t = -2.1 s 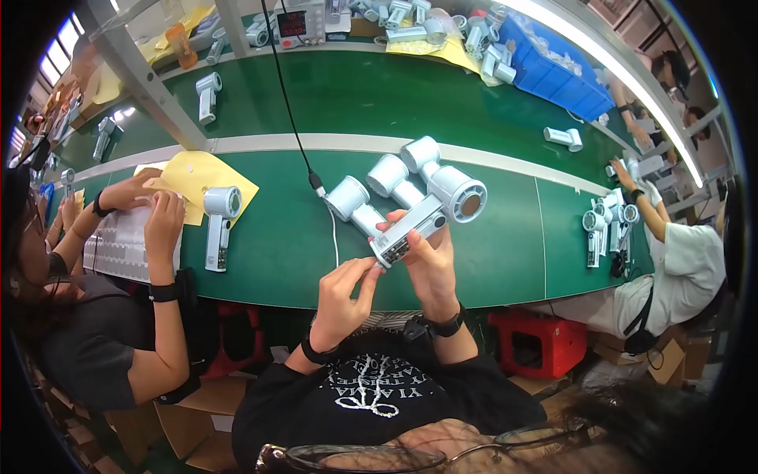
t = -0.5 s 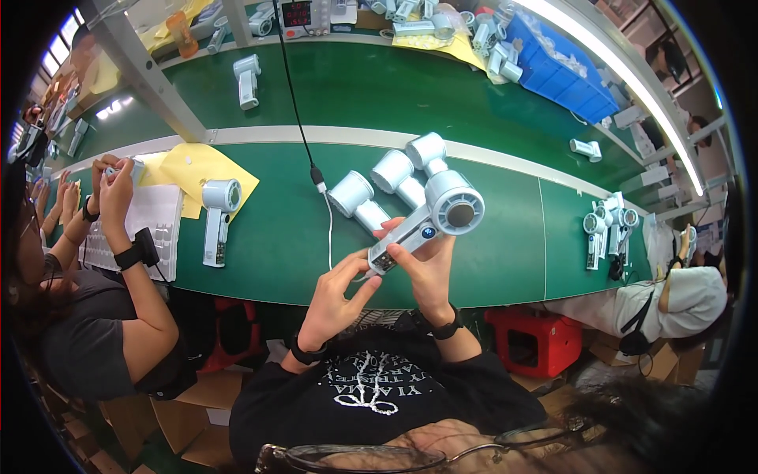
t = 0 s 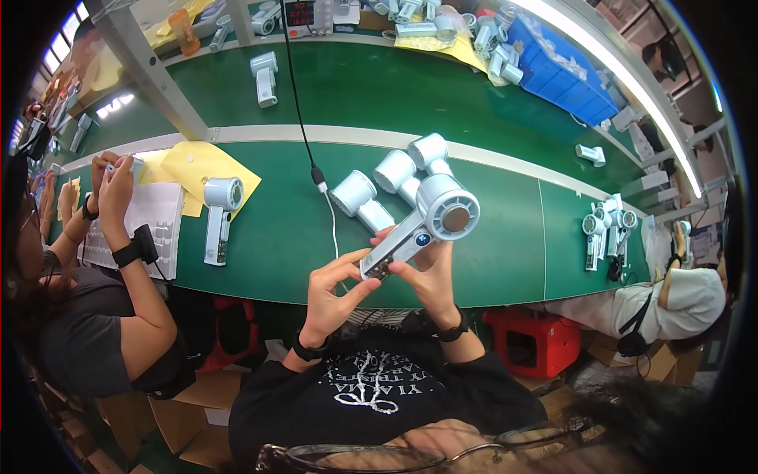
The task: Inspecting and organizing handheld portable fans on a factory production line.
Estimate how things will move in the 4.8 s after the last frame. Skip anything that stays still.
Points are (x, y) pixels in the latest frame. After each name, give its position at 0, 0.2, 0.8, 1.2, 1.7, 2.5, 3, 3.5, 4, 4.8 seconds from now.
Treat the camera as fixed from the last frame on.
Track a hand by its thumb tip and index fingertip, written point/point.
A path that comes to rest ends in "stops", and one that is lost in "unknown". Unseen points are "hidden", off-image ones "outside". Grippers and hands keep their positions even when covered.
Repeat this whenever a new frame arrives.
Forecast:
light blue handheld fan: (419, 229) (415, 240) (431, 256) (432, 252) (436, 250) (450, 239) (444, 245) (426, 249) (361, 212) (379, 221)
light blue handheld fan: (265, 78) (265, 78) (265, 78) (265, 78) (265, 78) (265, 78) (265, 78) (265, 78) (394, 86) (485, 208)
white charging cable: (333, 228) (332, 228) (333, 229) (331, 223) (333, 224) (341, 231) (334, 225) (331, 217) (333, 210) (330, 217)
left hand: (377, 283)/(367, 281) (368, 289)/(361, 288) (369, 283)/(366, 289) (364, 277)/(368, 290) (373, 286)/(372, 292) (377, 275)/(382, 279) (373, 275)/(373, 278) (364, 279)/(365, 280) (313, 262)/(325, 269) (327, 274)/(335, 283)
right hand: (387, 264)/(415, 212) (427, 266)/(465, 209) (436, 277)/(478, 218) (435, 273)/(480, 215) (441, 266)/(488, 210) (479, 251)/(519, 186) (460, 255)/(518, 199) (433, 274)/(489, 211) (385, 94)/(411, 87) (475, 219)/(496, 210)

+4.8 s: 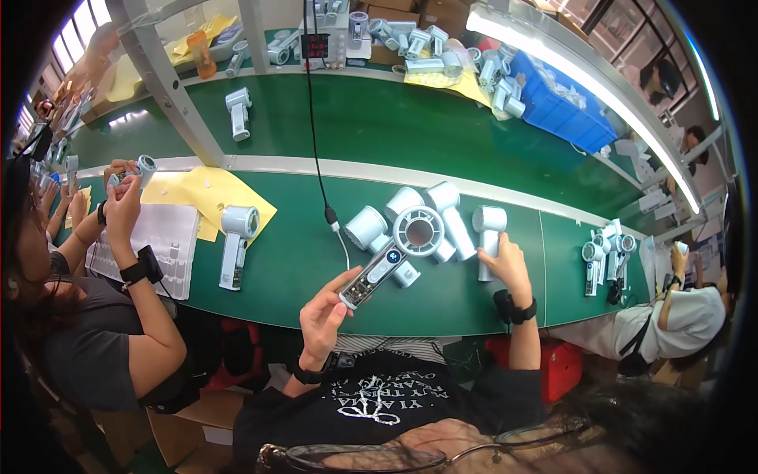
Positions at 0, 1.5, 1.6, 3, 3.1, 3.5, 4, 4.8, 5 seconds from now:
light blue handheld fan: (392, 254) (537, 291) (526, 265) (473, 134) stops
light blue handheld fan: (239, 113) (239, 113) (239, 113) (239, 113) (239, 113) (313, 92) (440, 252) (441, 263) (448, 263)
white charging cable: (345, 249) (328, 249) (331, 248) (327, 245) (326, 244) (328, 249) (337, 262) (350, 267) (343, 268)
left hand: (341, 302)/(347, 311) (345, 299)/(346, 310) (343, 298)/(344, 310) (324, 285)/(331, 298) (327, 283)/(333, 297) (324, 293)/(331, 306) (373, 306)/(376, 313) (404, 311)/(402, 308) (399, 311)/(398, 310)
right hand: (479, 250)/(498, 240) (540, 282)/(565, 252) (537, 274)/(560, 246) (421, 110)/(447, 105) (365, 111)/(390, 111) (344, 126)/(360, 107) (430, 248)/(418, 221) (444, 272)/(432, 247) (434, 279)/(440, 245)

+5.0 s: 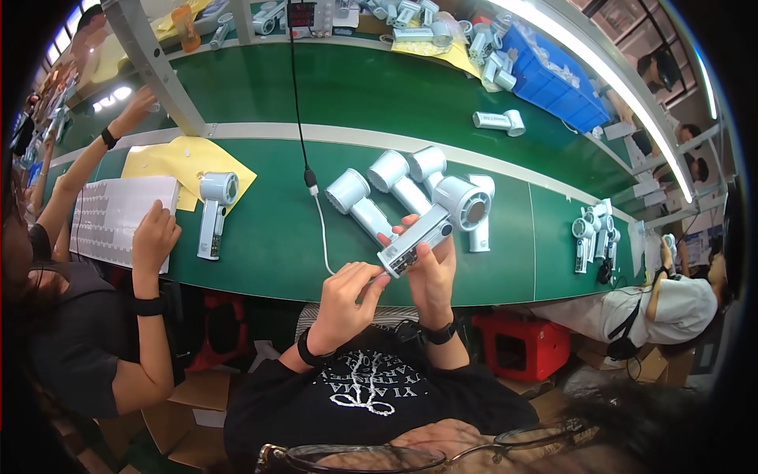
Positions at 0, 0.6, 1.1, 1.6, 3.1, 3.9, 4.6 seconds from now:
light blue handheld fan: (434, 224) (438, 231) (422, 242) (440, 283) (556, 234) (443, 100) (482, 107)
light blue handheld fan: hidden (198, 71) (198, 71) (198, 71) (198, 71) (198, 71) (244, 56)
white charging cable: (323, 232) (333, 231) (329, 228) (329, 238) (290, 208) stops
left hand: (383, 278)/(382, 277) (385, 284)/(382, 281) (378, 294)/(363, 292) (381, 307)/(367, 306) (312, 255)/(319, 266) (313, 248)/(318, 255) (284, 248)/(297, 252)
right hand: (419, 243)/(426, 209) (412, 251)/(434, 214) (421, 288)/(447, 223) (442, 317)/(489, 260) (561, 220)/(532, 175) (455, 94)/(478, 91) (266, 73)/(282, 50)

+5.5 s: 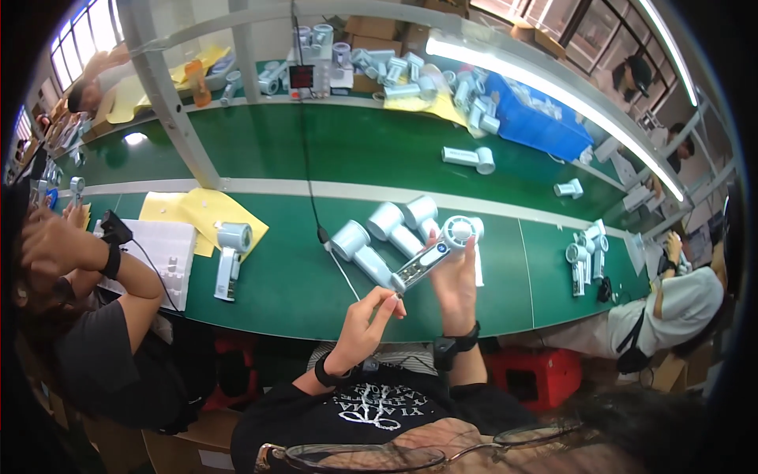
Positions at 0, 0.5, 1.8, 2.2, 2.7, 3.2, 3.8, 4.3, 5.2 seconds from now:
light blue handheld fan: (434, 252) (436, 272) (427, 271) (433, 272) (426, 280) (429, 296) (503, 299) (576, 292) (480, 165)
white charging cable: (343, 273) (355, 280) (340, 283) (340, 281) (336, 275) (337, 274) (332, 268) (327, 263) (323, 267)
left hand: (390, 300)/(395, 306) (395, 321)/(400, 323) (393, 322)/(394, 323) (387, 321)/(387, 323) (372, 321)/(373, 323) (370, 312)/(369, 323) (332, 304)/(334, 321) (332, 295)/(334, 311) (334, 304)/(338, 317)
right hand: (468, 239)/(449, 225) (437, 282)/(435, 245) (431, 295)/(439, 247) (419, 301)/(439, 249) (450, 300)/(473, 237) (432, 329)/(465, 268) (548, 312)/(561, 266) (601, 303)/(615, 241) (460, 182)/(466, 157)

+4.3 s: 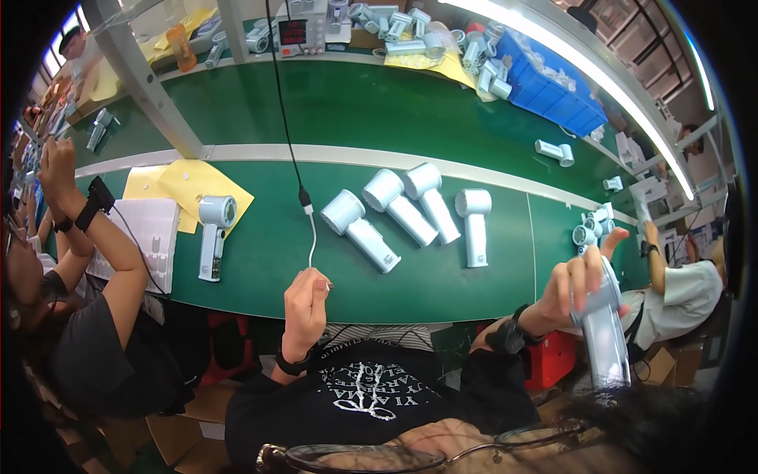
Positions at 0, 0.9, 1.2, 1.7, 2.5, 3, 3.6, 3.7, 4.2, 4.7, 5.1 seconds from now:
light blue handheld fan: (475, 225) (475, 225) (480, 237) (461, 267) (433, 258) (432, 264) (424, 260) (426, 260) (419, 261) (418, 262) (421, 268)
light blue handheld fan: (602, 322) (502, 142) stops
white charging cable: (314, 239) (309, 243) (316, 244) (339, 254) (325, 240) (330, 249) (328, 250) (329, 251) (328, 248) stops
left hand: (320, 276)/(323, 292) (322, 286)/(326, 298) (339, 292)/(344, 294) (405, 296)/(403, 287) (369, 286)/(370, 279) (374, 298)/(376, 290) (368, 290)/(368, 285) (369, 290)/(368, 285) (368, 298)/(369, 294) (366, 298)/(367, 293) (369, 298)/(369, 300)
right hand: (614, 315)/(635, 243) (465, 147)/(472, 121) (479, 229)/(474, 196) (470, 236)/(479, 210) (436, 263)/(483, 212) (418, 276)/(497, 222) (410, 276)/(494, 235) (412, 276)/(494, 235) (410, 279)/(488, 233) (408, 282)/(487, 234) (409, 290)/(489, 238)

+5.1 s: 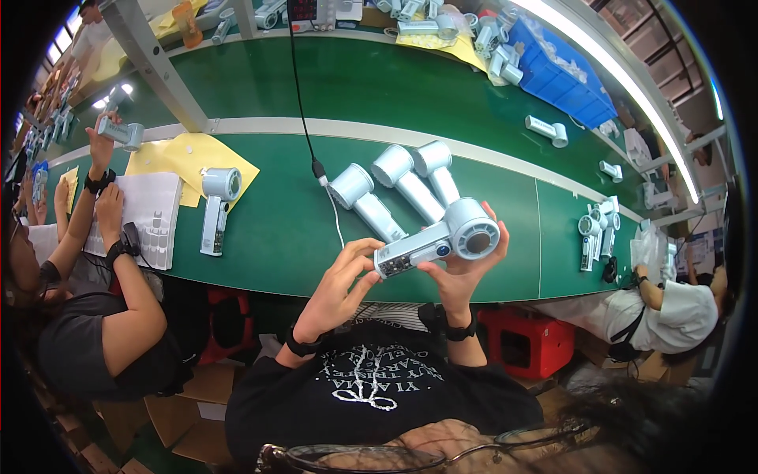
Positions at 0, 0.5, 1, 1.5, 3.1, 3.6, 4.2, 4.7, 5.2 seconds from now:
light blue handheld fan: (436, 241) (429, 273) (432, 289) (579, 337) (523, 127) stops
light blue handheld fan: (437, 169) (437, 169) (437, 169) (437, 169) (437, 169) (490, 188) (463, 237) (445, 230) (430, 242)
white charging cable: (335, 216) (334, 211) (330, 210) (312, 205) hidden (318, 220) (344, 229) (334, 214) (333, 209)
left hand: (377, 274)/(376, 275) (356, 260)/(355, 274) (358, 267)/(353, 277) (314, 247)/(317, 256) unknown
right hand: (418, 266)/(500, 218) (424, 289)/(493, 252) (428, 312)/(494, 272) (598, 327)/(620, 243) (446, 139)/(456, 109) (484, 176)/(500, 157) (472, 204)/(476, 189) (450, 218)/(476, 195) (448, 243)/(483, 214)

